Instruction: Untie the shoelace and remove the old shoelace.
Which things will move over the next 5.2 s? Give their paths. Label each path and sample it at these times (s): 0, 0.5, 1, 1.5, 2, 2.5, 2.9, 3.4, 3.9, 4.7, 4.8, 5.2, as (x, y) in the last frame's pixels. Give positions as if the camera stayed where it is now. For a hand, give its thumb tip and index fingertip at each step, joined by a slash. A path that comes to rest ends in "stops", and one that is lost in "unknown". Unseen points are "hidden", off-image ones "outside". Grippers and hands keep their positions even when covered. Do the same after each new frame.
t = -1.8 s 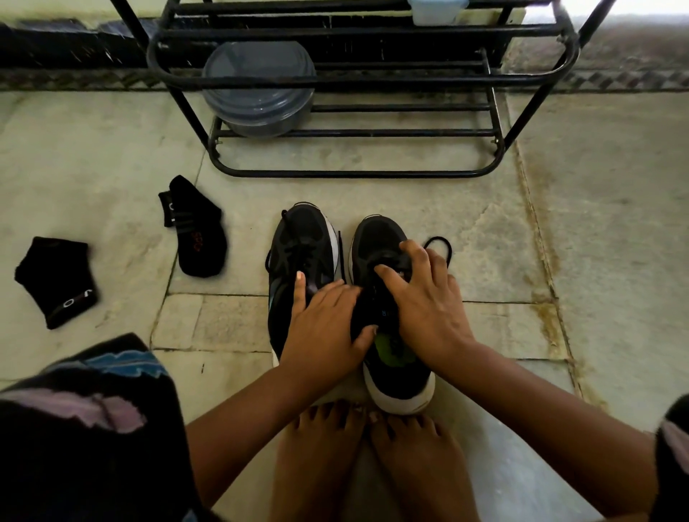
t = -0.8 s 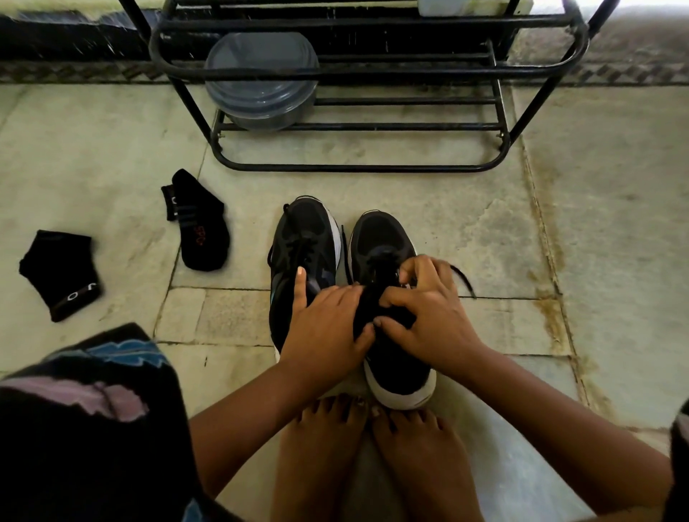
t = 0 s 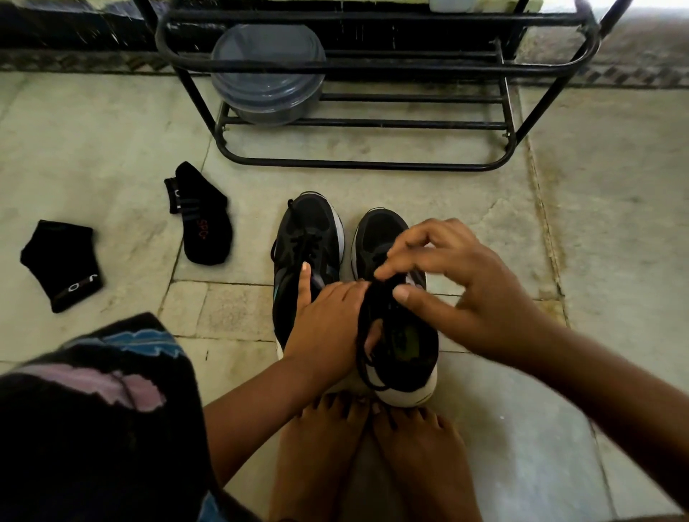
black shoelace: (385, 285) (383, 287) (389, 310) (385, 305) (471, 262) (451, 333) (431, 314) (430, 307) (426, 261) (407, 271) (408, 271) (419, 250)
left hand: (381, 316)/(373, 288) (379, 312)/(367, 281) (383, 313)/(369, 277) (388, 316)/(373, 292) (386, 310)/(370, 273) (385, 312)/(369, 275) (385, 310)/(372, 271) (383, 317)/(371, 287) (373, 314)/(368, 298) (358, 332)/(381, 276) (358, 337)/(383, 279) (355, 340)/(384, 282)
right hand: (393, 284)/(370, 269) (379, 323)/(368, 313) (403, 394)/(388, 343) (364, 320)/(393, 338) (399, 434)/(393, 435) (405, 423)/(394, 414) (393, 259)/(388, 254) (389, 249)/(400, 276) (461, 175)/(450, 197) (400, 261)/(388, 254) (399, 265)/(395, 261) (472, 217)/(473, 220)

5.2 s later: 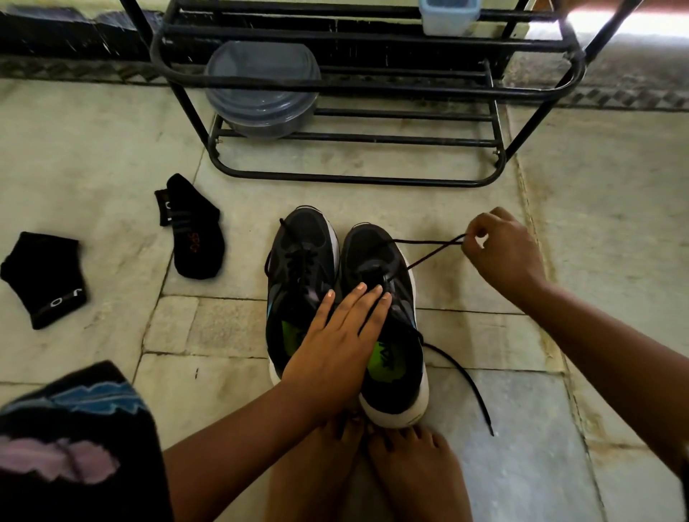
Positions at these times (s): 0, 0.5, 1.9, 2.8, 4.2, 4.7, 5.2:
black shoelace: (412, 265) (400, 276) (396, 277) (407, 274) (401, 271) (396, 269) (391, 264)
left hand: (349, 357)/(378, 298) (356, 345)/(377, 297) (355, 277)/(360, 256) (373, 256)/(380, 265) (366, 276)/(376, 260) (360, 277)/(359, 267) (327, 238)/(322, 232)
right hand: (465, 233)/(466, 236) (407, 268)/(401, 271) (336, 395)/(357, 373) (354, 372)/(361, 369) (351, 366)/(356, 361) (352, 371)/(361, 366) (349, 369)/(360, 369)

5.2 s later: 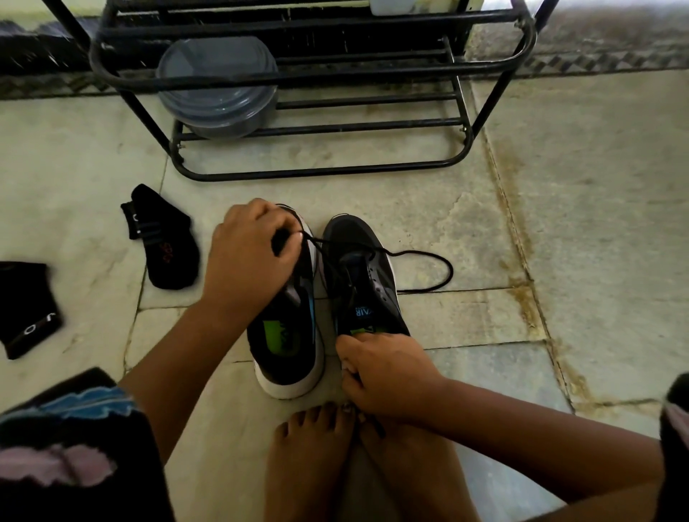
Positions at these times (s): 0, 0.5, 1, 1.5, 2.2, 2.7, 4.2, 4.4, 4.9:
black shoelace: (364, 253) (370, 257) (371, 254) (359, 260) (352, 263) (354, 263) (346, 261) (357, 260) (346, 258)
left hand: (296, 233)/(291, 228) (326, 260)/(332, 257) (330, 269)/(325, 241) (349, 325)/(350, 271) (334, 330)/(337, 292) (334, 334)/(340, 295) (340, 335)/(334, 284) (345, 332)/(334, 281) (344, 324)/(327, 272)
right hand: (331, 362)/(342, 360) (333, 361)/(341, 358) (328, 368)/(336, 359) (363, 299)/(354, 276) (356, 279)/(343, 261) (355, 266)/(356, 259) (348, 259)/(343, 262) (364, 250)/(358, 260) (354, 266)/(337, 245)

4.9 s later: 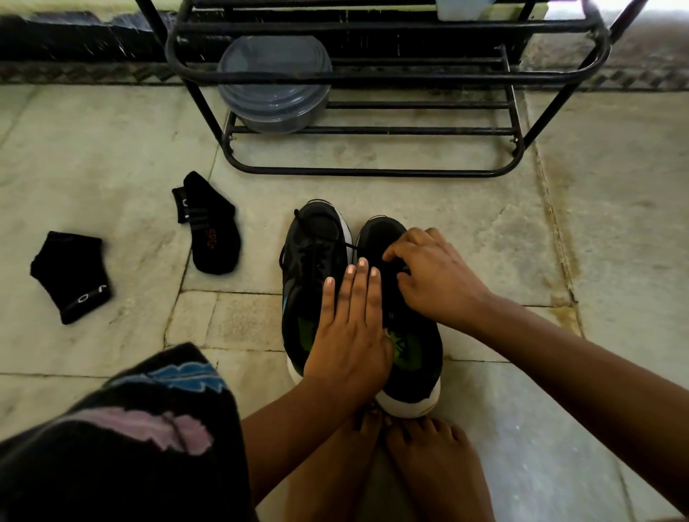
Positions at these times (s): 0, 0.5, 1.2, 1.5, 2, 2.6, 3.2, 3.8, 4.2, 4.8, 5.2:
black shoelace: (389, 260) (393, 262) (412, 259) (390, 262) (400, 265) (443, 279) (436, 284) (461, 249) (435, 288) (451, 256) (450, 259)
left hand: (381, 326)/(367, 272) (380, 331)/(367, 277) (381, 329)/(364, 278) (381, 329)/(364, 280) (379, 330)/(361, 280) stops
right hand: (396, 269)/(379, 246) (392, 269)/(388, 264) (439, 240)/(440, 219) (389, 265)/(379, 257) (403, 265)/(403, 270) (444, 218)/(450, 237) (428, 285)/(431, 283) (427, 403)/(424, 409) (420, 287)/(423, 299) (442, 216)/(432, 228) (440, 241)/(431, 251)

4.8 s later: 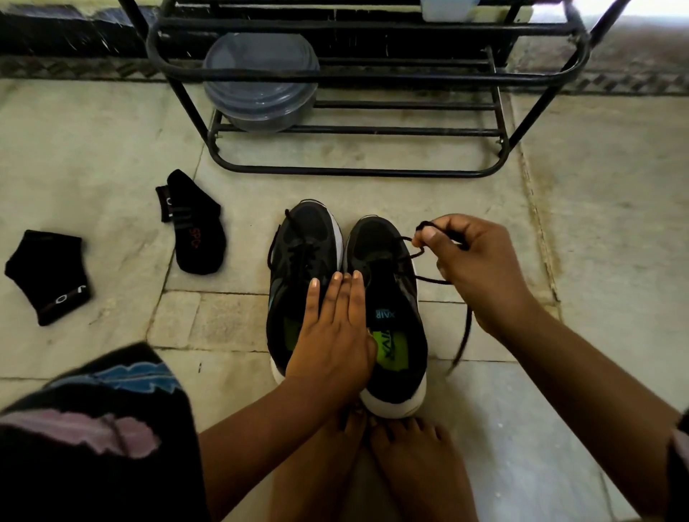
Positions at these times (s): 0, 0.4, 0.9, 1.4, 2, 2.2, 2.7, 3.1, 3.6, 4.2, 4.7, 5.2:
black sneaker with white sole: (385, 314) (388, 314) (389, 317) (384, 313) (389, 314) (387, 314) (389, 314) (387, 315) (389, 314) (392, 317) (426, 287) (427, 279)
black sneaker with white sole: (301, 290) (301, 290) (301, 290) (301, 290) (301, 290) (301, 290) (301, 290) (301, 290) (301, 290) (301, 290) (311, 297) (321, 309)
black shoelace: (434, 256) (436, 260) (422, 271) (426, 264) (425, 271) (426, 276) (421, 260) (460, 263) (473, 294) (504, 321) stops
left hand: (364, 332)/(349, 282) (361, 331)/(345, 284) (363, 335)/(348, 282) (357, 332)/(342, 284) (362, 334)/(348, 284) (361, 333)/(348, 283) (365, 332)/(351, 282) (365, 331)/(349, 286) (365, 330)/(348, 285) (373, 326)/(351, 281) (307, 343)/(289, 311) (305, 318)/(298, 290)
right hand: (426, 216)/(416, 228) (425, 241)/(416, 251) (407, 274)/(411, 297) (430, 234)/(423, 254) (419, 273)/(420, 270) (406, 269)/(403, 277) (421, 227)/(416, 241) (475, 213)/(464, 231) (472, 301)/(472, 280) (399, 306)/(421, 256) (442, 297)/(444, 237) (318, 334)/(325, 282)

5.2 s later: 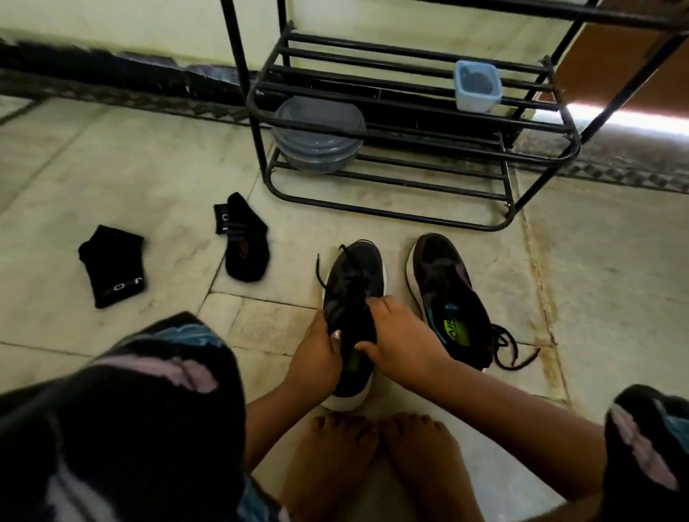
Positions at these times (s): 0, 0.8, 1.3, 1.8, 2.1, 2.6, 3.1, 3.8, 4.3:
black shoelace: (348, 287) (348, 292) (351, 289) (351, 286) (348, 286) (374, 304) (359, 310) (359, 305) (364, 298)
right hand: (353, 337)/(361, 295) (369, 336)/(353, 299) (357, 339)/(344, 308) (351, 310)/(352, 291) (352, 324)/(352, 310) (392, 271)/(380, 314) (348, 314)/(350, 292) (361, 301)/(359, 310) (373, 285)/(367, 293)

